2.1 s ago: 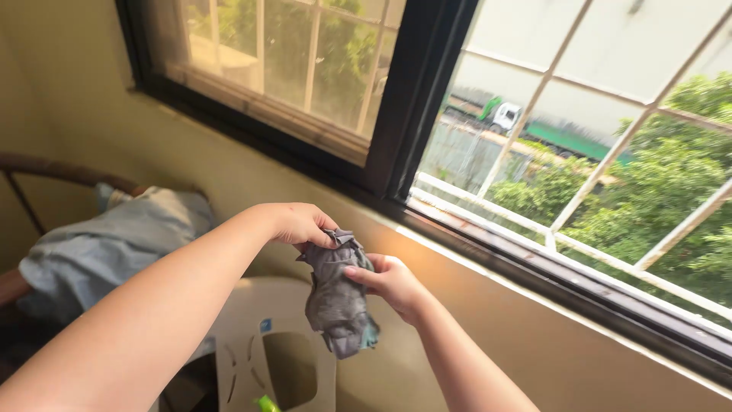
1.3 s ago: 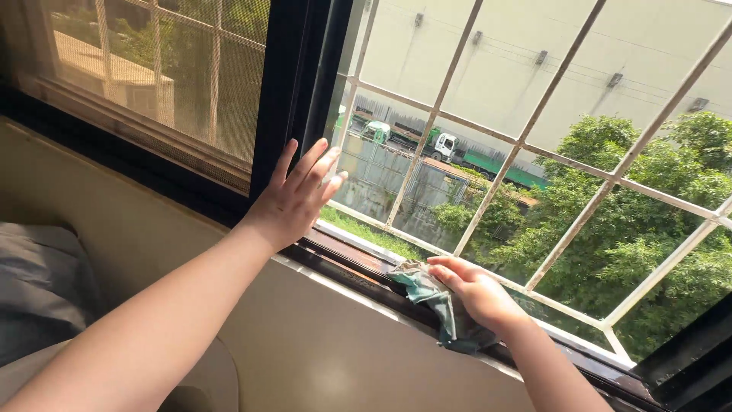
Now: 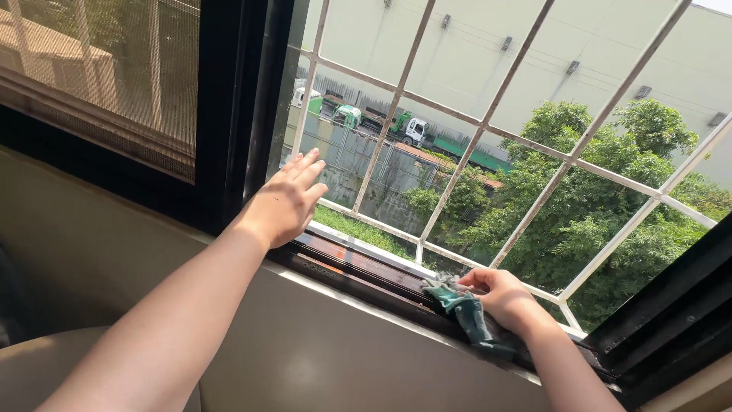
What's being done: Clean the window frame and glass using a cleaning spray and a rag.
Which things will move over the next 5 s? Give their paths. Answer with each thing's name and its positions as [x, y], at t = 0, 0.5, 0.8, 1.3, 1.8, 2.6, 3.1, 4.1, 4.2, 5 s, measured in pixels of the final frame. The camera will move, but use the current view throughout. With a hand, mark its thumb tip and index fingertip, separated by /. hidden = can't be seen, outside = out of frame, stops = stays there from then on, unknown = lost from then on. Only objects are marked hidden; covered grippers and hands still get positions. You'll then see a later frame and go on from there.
gray-green rag: [467, 311] [299, 259] [434, 318] [594, 376] [350, 270] [481, 334] [456, 315] [354, 272] [437, 311] [444, 346]
left hand: [315, 205]/[318, 196] [324, 201]/[327, 188] [472, 274]/[447, 284] [585, 336]/[573, 349] [359, 252]/[373, 243] [481, 306]/[488, 301] [455, 298]/[462, 287] [354, 270]/[362, 258] [430, 300]/[430, 284] [439, 305]/[441, 307]
right hand: [461, 301]/[460, 292] [312, 236]/[305, 225] [447, 292]/[445, 285] [538, 355]/[538, 340] [360, 251]/[367, 254] [484, 302]/[487, 302] [467, 297]/[463, 287] [376, 268]/[364, 257] [444, 298]/[435, 285] [458, 334]/[462, 313]

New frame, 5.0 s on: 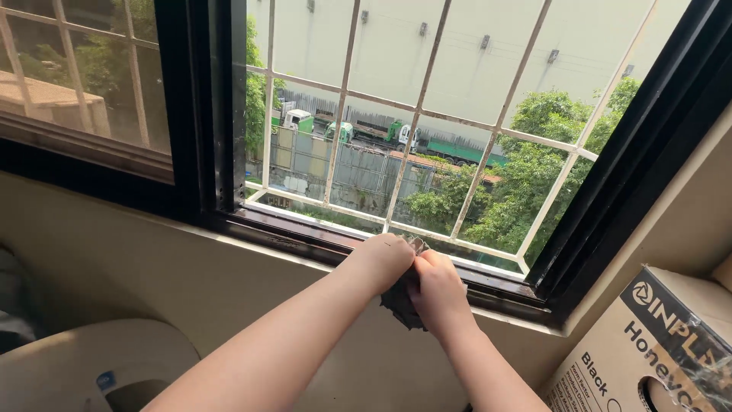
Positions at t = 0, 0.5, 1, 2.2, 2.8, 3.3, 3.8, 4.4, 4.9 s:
gray-green rag: [401, 295] [254, 262] [244, 251] [531, 300] [232, 228] [349, 258] [487, 297] [274, 245] [245, 242]
left hand: [397, 266]/[399, 267] [247, 228]/[254, 230] [237, 216]/[240, 222] [513, 306]/[508, 307] [197, 244]/[204, 242] [324, 276]/[328, 275] [457, 321]/[461, 320] [237, 267]/[245, 264] [237, 282]/[232, 256]
right hand: [408, 283]/[409, 266] [268, 239]/[266, 231] [261, 236]/[255, 224] [504, 324]/[515, 309] [216, 261]/[214, 240] [352, 287]/[346, 263] [479, 324]/[479, 306] [257, 285]/[259, 252] [239, 276]/[243, 257]

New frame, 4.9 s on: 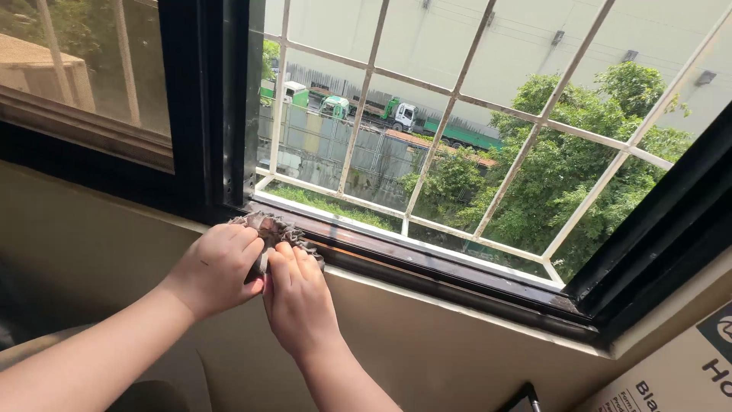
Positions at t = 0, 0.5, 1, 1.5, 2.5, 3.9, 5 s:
gray-green rag: [272, 238] [490, 302] [606, 332] [534, 306] [600, 266] [679, 142] outside
left hand: [262, 282]/[257, 254] [463, 333]/[458, 326] [584, 361]/[579, 356] [502, 340]/[505, 314] [613, 296]/[603, 277] [528, 280]/[526, 278] outside
right hand: [268, 277]/[272, 257] [489, 337]/[497, 325] [603, 355]/[602, 358] [536, 320]/[546, 324] [618, 266]/[615, 250] [706, 158]/[698, 147] outside

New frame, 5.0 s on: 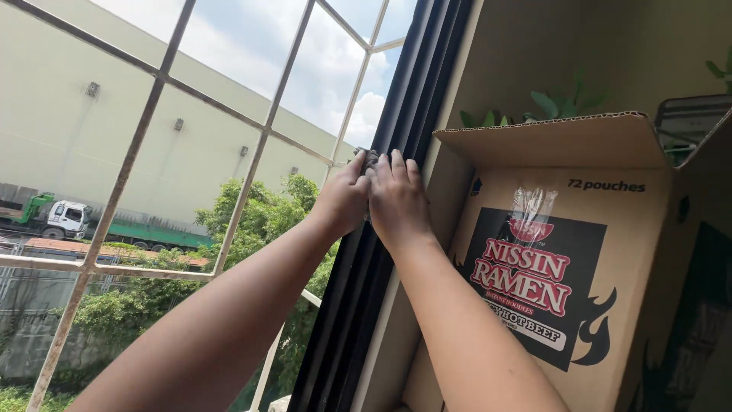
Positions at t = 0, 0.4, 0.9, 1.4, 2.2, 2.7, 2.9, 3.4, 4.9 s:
gray-green rag: [369, 164] [355, 236] [333, 286] [156, 326] hidden hidden hidden hidden outside
left hand: [365, 182]/[360, 152] [355, 246]/[355, 241] [300, 289]/[314, 287] [106, 318]/[134, 329] unknown
right hand: [374, 187]/[369, 174] [344, 289]/[352, 251] [349, 280]/[346, 280] [170, 319]/[193, 303] unknown

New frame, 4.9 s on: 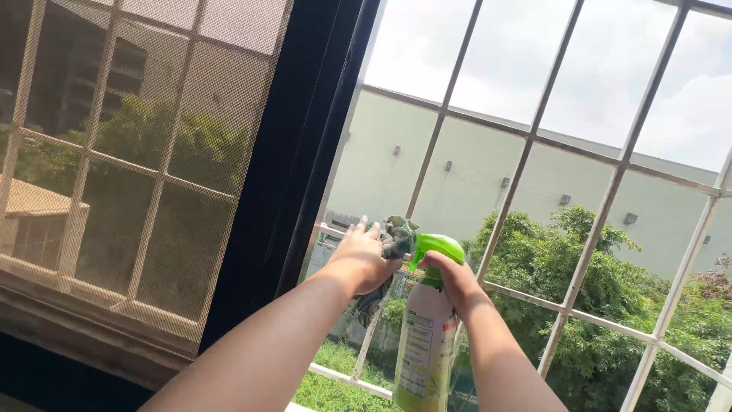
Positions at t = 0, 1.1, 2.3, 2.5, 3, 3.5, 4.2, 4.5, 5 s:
gray-green rag: [389, 252] [407, 256] [391, 297] [390, 284] [545, 364] [575, 388] outside [727, 249] [710, 163]
spray bottle with green trigger: [428, 332] [448, 347] [449, 364] outside outside outside outside outside outside
left hand: [401, 263]/[388, 237] [414, 254]/[411, 260] [404, 288]/[378, 296] [406, 285]/[380, 288] [564, 385]/[535, 387] [590, 405]/[546, 387] outside/[726, 290] [722, 233]/[687, 250] [703, 149]/[700, 174]
right hand: [425, 261]/[421, 261] [447, 267]/[444, 277] [443, 304]/[442, 300] [468, 360]/[473, 346] outside outside outside outside outside

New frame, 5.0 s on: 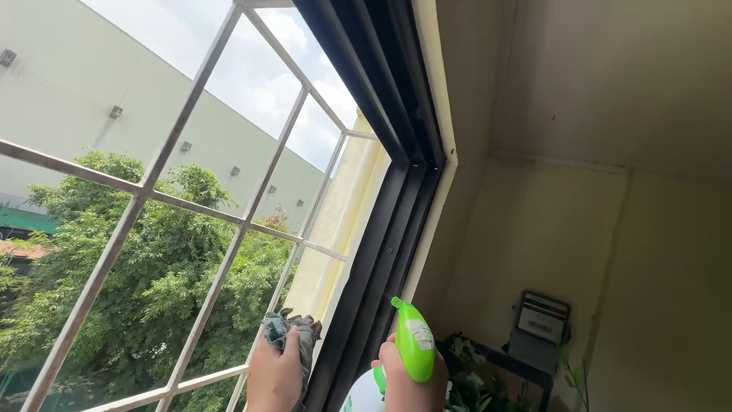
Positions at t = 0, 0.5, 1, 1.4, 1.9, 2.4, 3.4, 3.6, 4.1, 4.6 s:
gray-green rag: [295, 336] [302, 280] [296, 271] [305, 258] [376, 183] [422, 185] [393, 262] [388, 244] [410, 182] [414, 199]
spray bottle with green trigger: [383, 378] [390, 330] [405, 311] [419, 299] [433, 299] [408, 314] [430, 309] stops
left hand: [293, 329]/[289, 337] [298, 267]/[295, 273] [290, 256]/[285, 265] [288, 230]/[284, 244] [357, 139]/[336, 163] [414, 186]/[413, 162] [391, 280]/[387, 273] [393, 252]/[391, 249] [415, 174]/[410, 170] [401, 193]/[401, 192]
right hand: [388, 347]/[389, 344] [411, 263]/[409, 266] [448, 229]/[455, 221] [453, 226]/[455, 223] [456, 227]/[454, 227] [435, 237]/[433, 237] [441, 260]/[443, 251] [440, 253]/[441, 244] [430, 238]/[430, 228] [433, 248]/[433, 242]

